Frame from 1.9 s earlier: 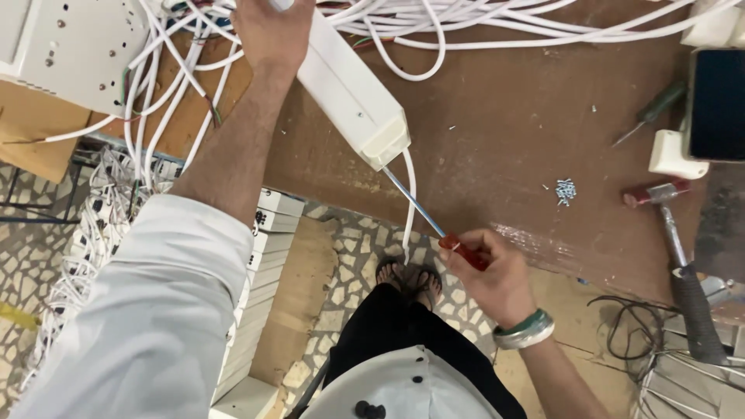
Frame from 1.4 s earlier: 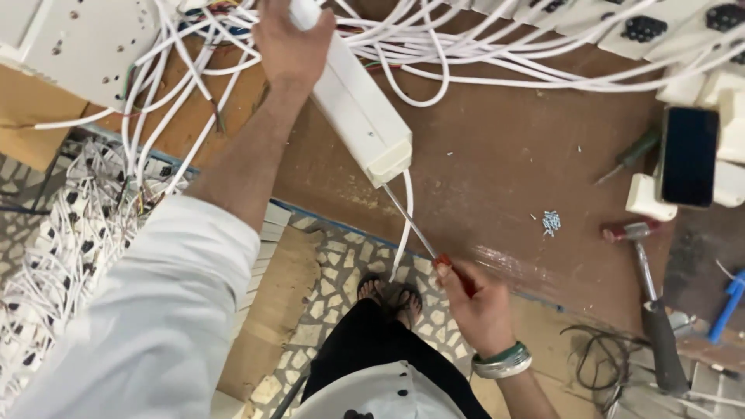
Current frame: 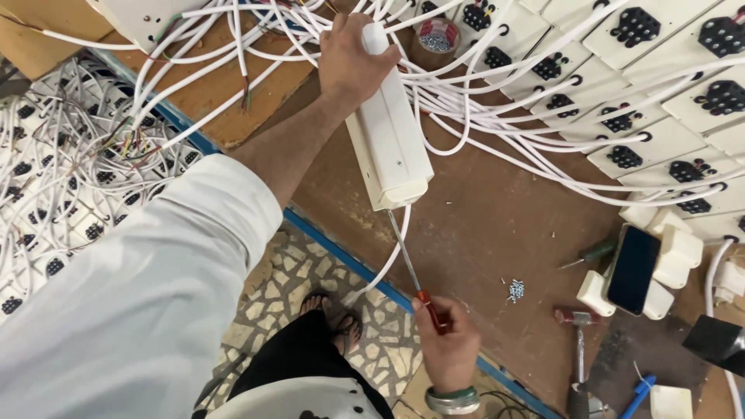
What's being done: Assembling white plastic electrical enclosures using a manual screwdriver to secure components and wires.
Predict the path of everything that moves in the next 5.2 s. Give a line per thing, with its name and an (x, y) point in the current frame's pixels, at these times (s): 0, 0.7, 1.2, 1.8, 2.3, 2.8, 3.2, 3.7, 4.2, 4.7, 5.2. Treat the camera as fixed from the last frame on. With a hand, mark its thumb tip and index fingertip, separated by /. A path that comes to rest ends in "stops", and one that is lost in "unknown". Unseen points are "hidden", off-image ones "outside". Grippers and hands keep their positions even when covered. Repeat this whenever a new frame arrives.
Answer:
red-handled screwdriver: (417, 286) (412, 289) (415, 292) (414, 287) (405, 284) (405, 297) (404, 291) (402, 293) (403, 299) (408, 300) (409, 298)
left hand: (392, 54)/(368, 22) (391, 52)/(366, 18) (392, 55)/(368, 22) (386, 51)/(362, 20) (391, 248)/(392, 250) (389, 247)/(398, 250) (386, 239)/(396, 241) (389, 241)/(396, 250) (386, 234)/(386, 209) (388, 249)/(388, 216) (395, 249)/(396, 225)
right hand: (418, 304)/(421, 301) (422, 306)/(418, 304) (432, 299)/(414, 309) (415, 308)/(424, 297) (402, 306)/(419, 297) (414, 341)/(424, 332) (421, 340)/(418, 341) (409, 333)/(426, 323) (421, 332)/(417, 316) (429, 332)/(421, 314) (434, 341)/(427, 329)

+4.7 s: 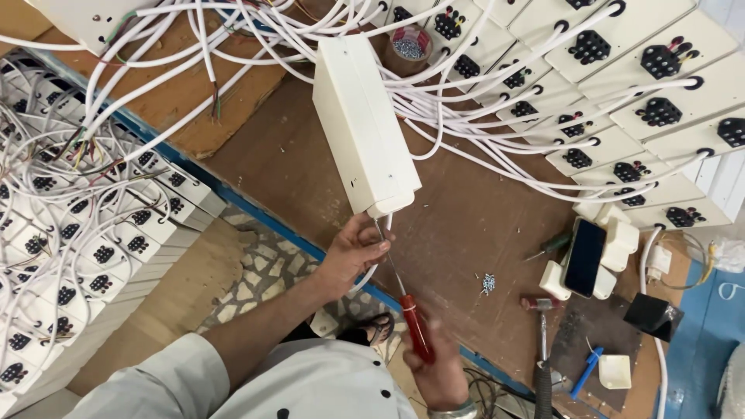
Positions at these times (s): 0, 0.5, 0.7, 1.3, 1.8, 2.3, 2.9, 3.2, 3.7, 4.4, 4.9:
red-handled screwdriver: (404, 293) (406, 291) (411, 290) (404, 290) (409, 289) (410, 289) (416, 293) (422, 296) (412, 287) (420, 285) (417, 284)
left hand: (384, 246)/(381, 216) (390, 246)/(388, 224) (386, 240)/(382, 223) (378, 238)/(377, 218) (381, 236)/(380, 218) (383, 235)/(384, 213) (395, 239)/(395, 215) (398, 242)/(395, 213) (389, 227)/(388, 208) (389, 223)/(392, 212) (389, 220)/(392, 206)
right hand: (424, 321)/(414, 306) (434, 327)/(426, 317) (436, 322)/(414, 327) (419, 324)/(418, 303) (423, 318)/(423, 302) (417, 321)/(425, 302) (440, 318)/(427, 302) (428, 321)/(436, 299) (426, 310)/(419, 294) (425, 311)/(433, 290) (431, 316)/(428, 294)

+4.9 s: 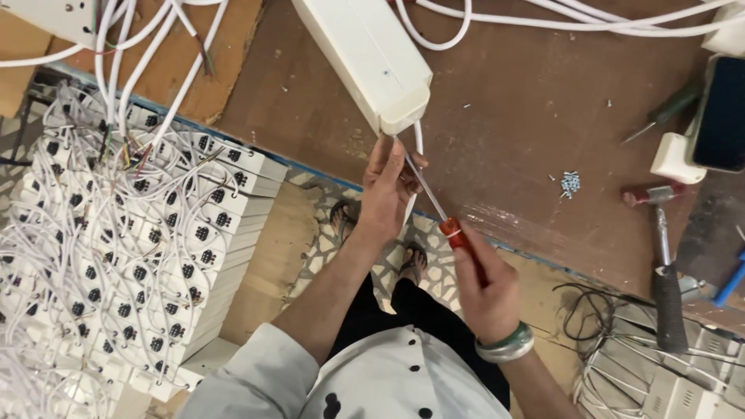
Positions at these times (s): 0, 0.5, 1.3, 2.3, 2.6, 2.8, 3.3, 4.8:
red-handled screwdriver: (445, 219) (434, 224) (427, 215) (423, 225) (432, 223) (439, 225) (439, 233) (448, 229)
left hand: (395, 147)/(399, 128) (385, 145)/(394, 123) (374, 146)/(378, 124) (377, 153)/(378, 138) (370, 140)/(388, 129) (373, 134)/(395, 127) (391, 182)/(390, 140) (402, 167)/(406, 140)
right hand: (464, 255)/(461, 228) (456, 252)/(444, 235) (450, 237)/(430, 231) (439, 250)/(430, 235) (446, 251)/(452, 230) (471, 252)/(455, 236) (471, 254)/(448, 242) (450, 256)/(465, 230)

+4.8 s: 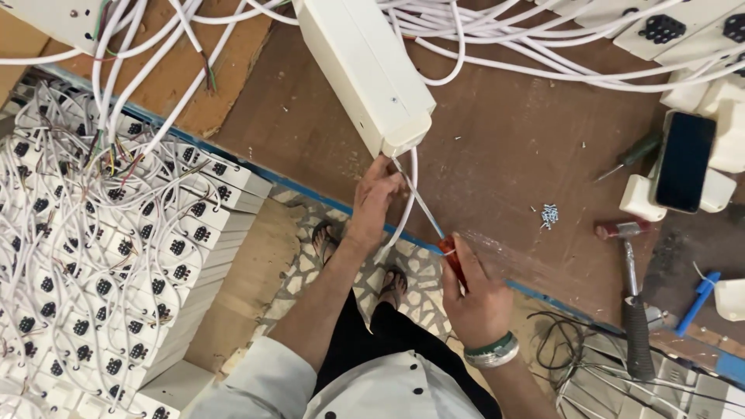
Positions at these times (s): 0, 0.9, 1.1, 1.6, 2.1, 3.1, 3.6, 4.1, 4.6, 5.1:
red-handled screwdriver: (441, 236) (436, 234) (425, 238) (425, 235) (430, 228) (425, 236) stops
left hand: (398, 179)/(401, 154) (390, 168)/(398, 160) (387, 164)/(394, 162) (384, 162)/(394, 156) (382, 159)/(392, 146) (379, 164)/(381, 160) (378, 160)/(383, 154) (379, 161)/(384, 152) stops
right hand: (443, 262)/(457, 236) (441, 266)/(449, 242) (445, 265)/(437, 253) (427, 264)/(438, 241) (438, 261)/(447, 236) (444, 252)/(436, 240) (440, 263)/(441, 238) (457, 256)/(435, 244) (444, 257)/(448, 228) (429, 259)/(432, 232)

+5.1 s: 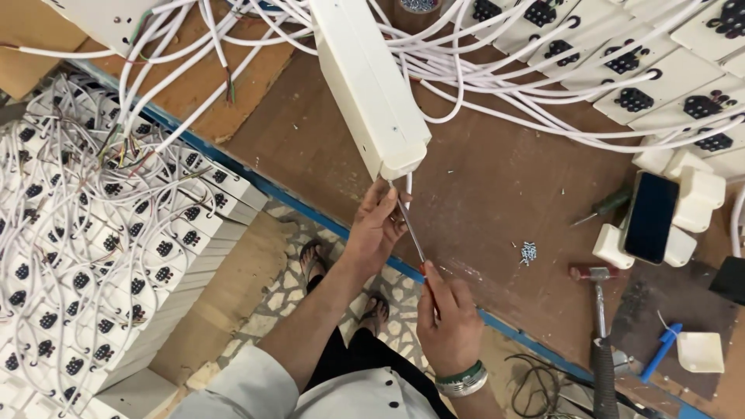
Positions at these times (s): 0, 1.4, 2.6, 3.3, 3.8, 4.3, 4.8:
left hand: (391, 192)/(394, 178) (393, 185)/(400, 170) (369, 193)/(381, 184) (381, 197)/(388, 198) (381, 194)/(393, 191) (380, 193)/(393, 184) (374, 191)/(386, 182)
right hand: (427, 285)/(432, 260) (423, 281)/(429, 257) (441, 287)/(418, 267) (420, 293)/(430, 265) (418, 286)/(423, 263) (431, 292)/(424, 271) (422, 287)/(431, 260)

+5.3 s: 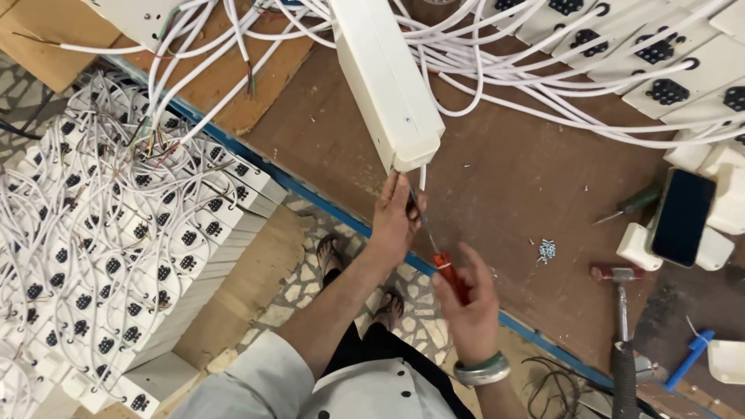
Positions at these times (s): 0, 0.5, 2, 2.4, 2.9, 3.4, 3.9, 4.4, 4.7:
red-handled screwdriver: (436, 253) (441, 250) (465, 295) (465, 296) (460, 291) (460, 297) (471, 296) (463, 286) (447, 277)
left hand: (402, 177)/(414, 168) (405, 177)/(417, 174) (400, 216)/(402, 213) (418, 217)/(425, 206) (415, 216)/(420, 202) (413, 217)/(418, 208) (416, 221)/(421, 211) (415, 218)/(419, 201) (412, 205)/(416, 192)
right hand: (447, 276)/(451, 256) (443, 275)/(447, 256) (489, 324)/(476, 295) (470, 326)/(479, 299) (485, 321)/(473, 299) (474, 329)/(488, 303) (473, 327)/(491, 301) (473, 318)/(484, 294) (472, 304)/(455, 293)

